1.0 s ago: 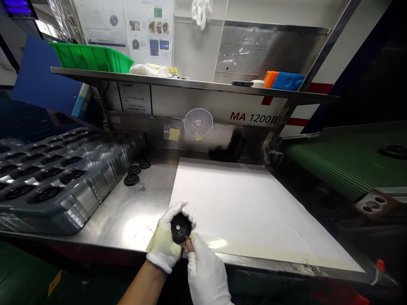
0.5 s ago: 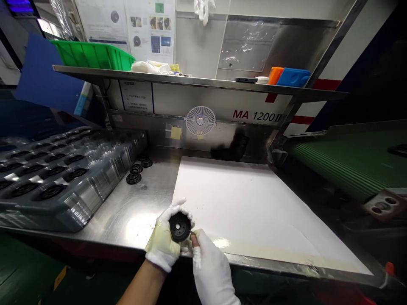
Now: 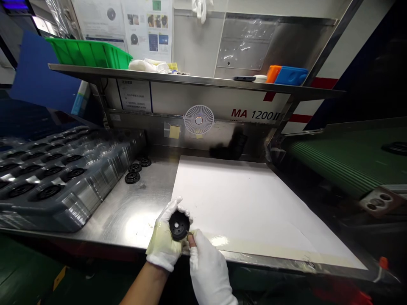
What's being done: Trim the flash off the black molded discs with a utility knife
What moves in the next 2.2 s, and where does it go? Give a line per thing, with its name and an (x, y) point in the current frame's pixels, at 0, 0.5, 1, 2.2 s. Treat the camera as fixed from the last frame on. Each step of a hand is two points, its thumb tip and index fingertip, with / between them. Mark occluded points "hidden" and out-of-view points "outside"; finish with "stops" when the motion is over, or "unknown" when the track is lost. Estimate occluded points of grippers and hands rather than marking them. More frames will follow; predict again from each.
utility knife: (189, 235) (190, 231) (188, 232) (182, 244)
right hand: (192, 240)/(187, 245) (194, 238)/(189, 241) (192, 237)/(187, 242) (188, 245)/(185, 254)

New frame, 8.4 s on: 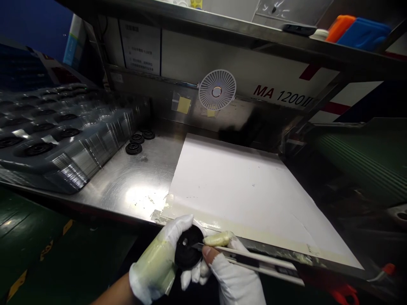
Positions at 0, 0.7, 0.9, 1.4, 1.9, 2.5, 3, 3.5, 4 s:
black molded disc: (189, 247) (189, 244) (190, 243) (191, 230) (185, 222) (192, 234) (190, 234) (191, 235) (195, 246)
utility knife: (248, 261) (246, 258) (250, 264) (252, 259) (258, 266) (249, 256) (247, 258) (246, 253) (246, 243)
left hand: (187, 215)/(206, 273) (186, 214)/(202, 266) (188, 213)/(200, 267) (185, 201)/(207, 239) (190, 215)/(196, 212) (199, 231)/(195, 221) (197, 231)/(193, 221) (196, 232)/(193, 222) (206, 248)/(213, 239)
right hand: (203, 242)/(204, 247) (212, 237)/(207, 228) (211, 238)/(206, 227) (216, 235)/(212, 245) (241, 269)/(231, 273) (217, 231)/(213, 238) (213, 235)/(206, 240) (220, 233)/(211, 253) (217, 235)/(215, 244)

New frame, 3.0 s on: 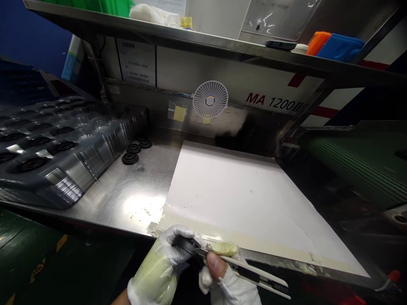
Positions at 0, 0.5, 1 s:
black molded disc: (186, 248) (188, 249) (191, 261)
utility knife: (245, 272) (244, 267) (242, 256)
left hand: (193, 244)/(189, 234) (192, 245)/(189, 234) (202, 263)/(209, 253)
right hand: (209, 248)/(204, 253) (216, 246)/(209, 267) (212, 249)/(212, 258)

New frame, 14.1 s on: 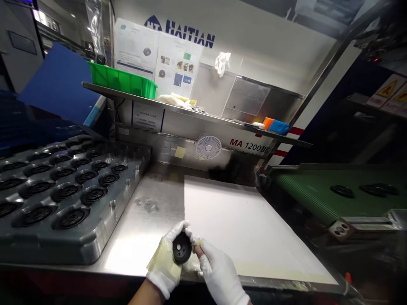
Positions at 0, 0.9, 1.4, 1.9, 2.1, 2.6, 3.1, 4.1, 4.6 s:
utility knife: (195, 246) (228, 290) (218, 238) (215, 236) (218, 230) (215, 234) (214, 231) (211, 235) (211, 233)
black molded disc: (182, 248) (226, 286) (211, 236) (209, 226) (211, 228) (211, 227) (211, 224) stops
left hand: (184, 224)/(186, 223) (223, 251)/(222, 249) (210, 219)/(208, 213) (210, 212)/(210, 205) (209, 213)/(210, 208) (210, 209)/(207, 207) (209, 206)/(207, 204) stops
right hand: (199, 247)/(193, 253) (234, 293)/outside (222, 239)/(219, 248) (220, 236)/(213, 238) (220, 233)/(218, 242) (219, 237)/(214, 242) (218, 233)/(216, 243) (215, 236)/(211, 245) (216, 236)/(213, 245)

